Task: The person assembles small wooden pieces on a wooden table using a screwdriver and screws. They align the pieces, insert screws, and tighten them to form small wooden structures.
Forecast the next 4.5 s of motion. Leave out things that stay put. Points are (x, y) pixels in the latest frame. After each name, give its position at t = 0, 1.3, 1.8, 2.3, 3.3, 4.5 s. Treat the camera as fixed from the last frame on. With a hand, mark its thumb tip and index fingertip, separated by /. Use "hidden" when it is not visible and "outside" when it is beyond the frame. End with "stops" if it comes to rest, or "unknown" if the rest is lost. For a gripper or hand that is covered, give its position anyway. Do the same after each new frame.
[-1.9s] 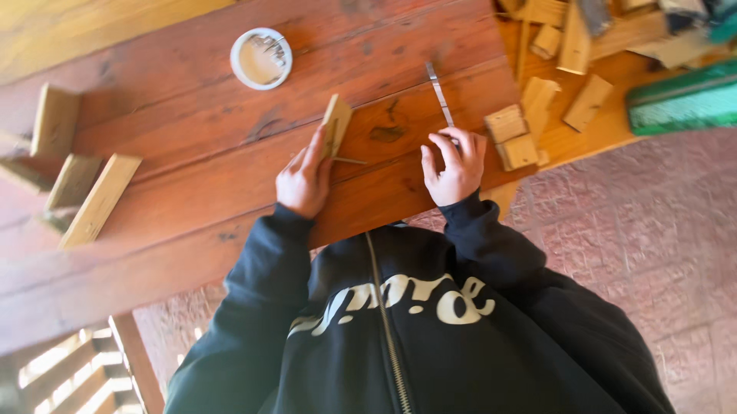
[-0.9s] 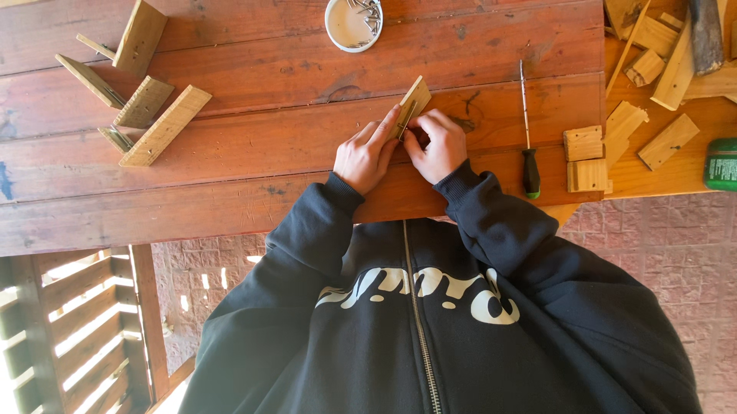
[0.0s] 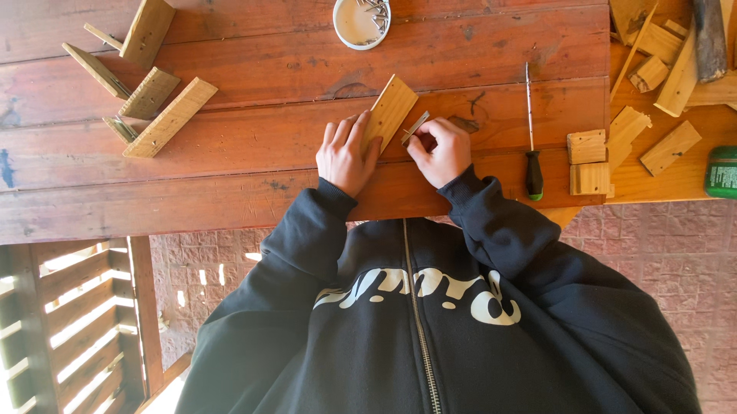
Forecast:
flat wooden plank with holes: (386, 116) (383, 127) (383, 127) (383, 127) (387, 149) (392, 154)
metal L-shaped bracket: (415, 128) (407, 134) (386, 112) (358, 98) (356, 105) (393, 90)
left hand: (376, 138)/(369, 112) (401, 148)/(396, 142) (375, 125)/(372, 124) (345, 106)/(352, 103) (343, 108)/(352, 104) (367, 131)/(361, 119)
right hand: (413, 137)/(417, 137) (410, 139)/(406, 144) (396, 130)/(400, 124) (385, 58)/(383, 57) (418, 160)/(418, 133) (421, 106)/(422, 107)

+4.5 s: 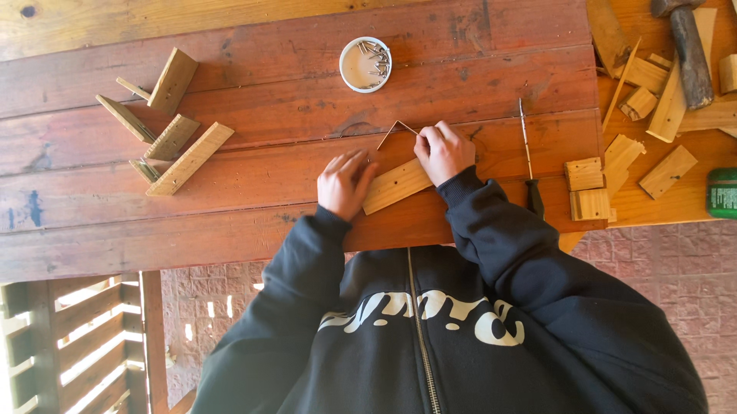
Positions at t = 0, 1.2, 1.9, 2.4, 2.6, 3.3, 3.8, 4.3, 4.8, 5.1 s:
flat wooden plank with holes: (398, 184) (447, 221) (604, 156) (584, 144) (581, 146) (581, 146) (581, 146) (581, 146) (581, 146) hidden
metal L-shaped bracket: (397, 125) (398, 125) (398, 125) (398, 125) (398, 125) (398, 125) (399, 126) (368, 131) (233, 212) (142, 274)
left hand: (375, 164)/(369, 152) (421, 224)/(436, 202) (581, 193)/(599, 150) (584, 175)/(594, 142) (577, 181)/(579, 154) (420, 190)/(418, 178) (376, 162)/(368, 147) (347, 155)/(350, 149) (232, 246)/(228, 240) (145, 306)/(138, 302)
right hand: (424, 139)/(426, 140) (463, 252)/(483, 218) (604, 193)/(654, 187) (588, 178)/(633, 168) (586, 178)/(630, 165) (485, 177)/(493, 168) (421, 156)/(429, 143) (393, 150)/(393, 149) (265, 209)/(263, 210) (168, 263)/(166, 264)

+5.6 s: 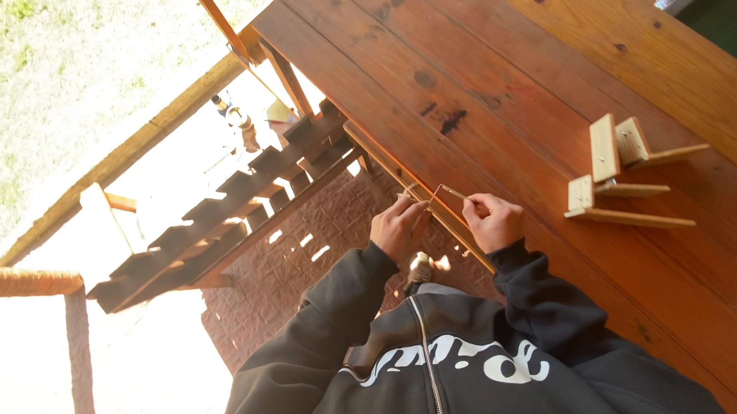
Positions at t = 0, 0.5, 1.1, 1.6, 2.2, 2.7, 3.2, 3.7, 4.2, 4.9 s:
metal L-shaped bracket: (441, 187) (436, 85) (470, 33) (489, 37) stops
left hand: (426, 214)/(427, 207) (419, 110)/(422, 100) (445, 49)/(452, 44) (469, 51)/(474, 45) (471, 50)/(476, 44) (469, 54)/(473, 46) (446, 71)/(451, 68) (464, 139)/(470, 134) (520, 237)/(525, 230) (564, 182)/(590, 166)
right hand: (465, 201)/(468, 200) (462, 96)/(463, 95) (490, 47)/(489, 43) (511, 50)/(513, 46) (514, 44)/(514, 40) (509, 50)/(516, 37) (490, 67)/(497, 56) (487, 136)/(490, 132) (541, 244)/(540, 238) (651, 219)/(649, 202)

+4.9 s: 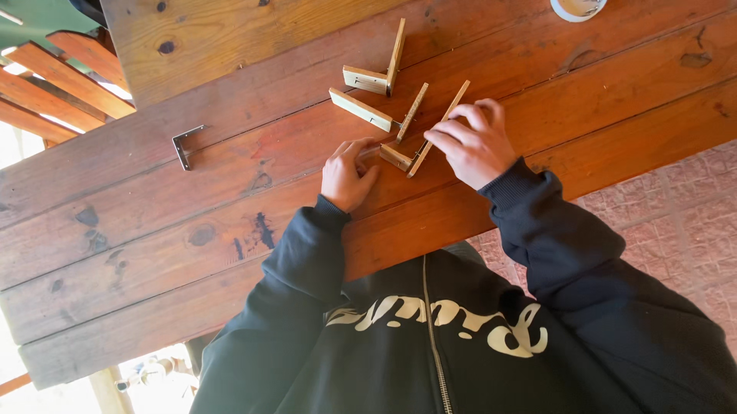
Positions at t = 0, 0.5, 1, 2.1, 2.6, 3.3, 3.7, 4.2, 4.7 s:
long plank bracketed to a small wood piece: (431, 138) (427, 144) (432, 148) (631, 108) (634, 114) (630, 116) (630, 117) (633, 115) (638, 112)
left hand: (375, 168)/(371, 138) (390, 158)/(390, 134) (403, 171)/(403, 158) (602, 124)/(593, 118) (607, 115)/(603, 112) (610, 123)/(610, 119) (607, 130)/(608, 126) (613, 132)/(614, 126) (621, 130)/(620, 122)
right hand: (448, 136)/(432, 131) (424, 146)/(418, 151) (427, 157)/(422, 164) (642, 116)/(628, 113) (636, 115)/(625, 111) (628, 139)/(630, 120) (635, 124)/(632, 118) (635, 123)/(631, 123) (656, 118)/(653, 114)

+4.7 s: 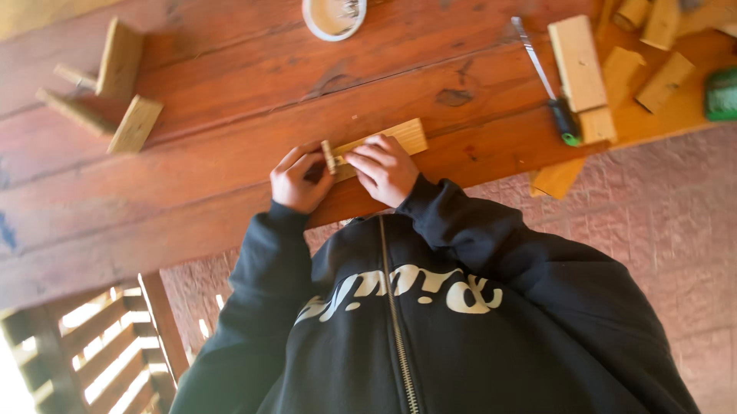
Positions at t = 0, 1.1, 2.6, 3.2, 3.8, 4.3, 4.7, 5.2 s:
screwdriver with black and green handle: (549, 92) (552, 90) (439, 146) (439, 146) (439, 142) stops
long plank bracketed to a small wood piece: (371, 149) (398, 141) stops
left hand: (332, 169)/(329, 162) (361, 152)/(354, 140) (350, 160)/(347, 155) (351, 159)/(347, 151) (361, 168)/(349, 154) (362, 169)/(343, 162) stops
right hand: (358, 163)/(349, 160) (561, 107)/(568, 95) (459, 149)/(453, 139) (455, 151)/(449, 137) (455, 151)/(451, 133) (450, 152)/(446, 131) (452, 142)/(451, 128) (453, 144)/(451, 131)

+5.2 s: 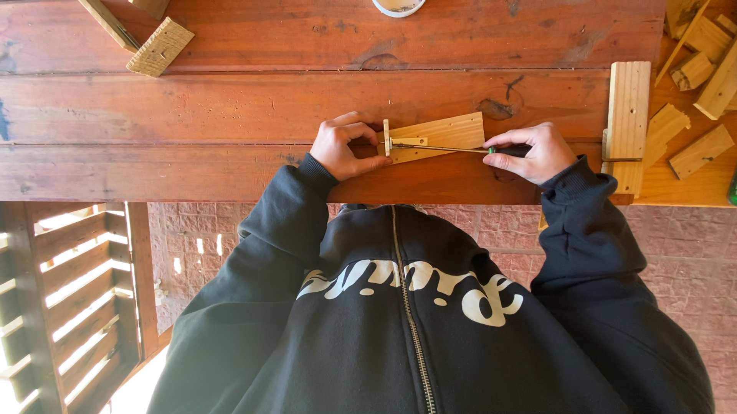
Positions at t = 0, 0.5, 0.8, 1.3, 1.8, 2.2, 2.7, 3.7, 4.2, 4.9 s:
right hand: (485, 158)/(487, 144) (482, 157)/(483, 144) (483, 156)/(484, 142) (498, 152)/(489, 134) (501, 128)/(496, 140) (497, 141)/(494, 144) (499, 141)/(495, 141) (509, 157)/(503, 141) (504, 153)/(495, 141) (502, 161)/(492, 150)

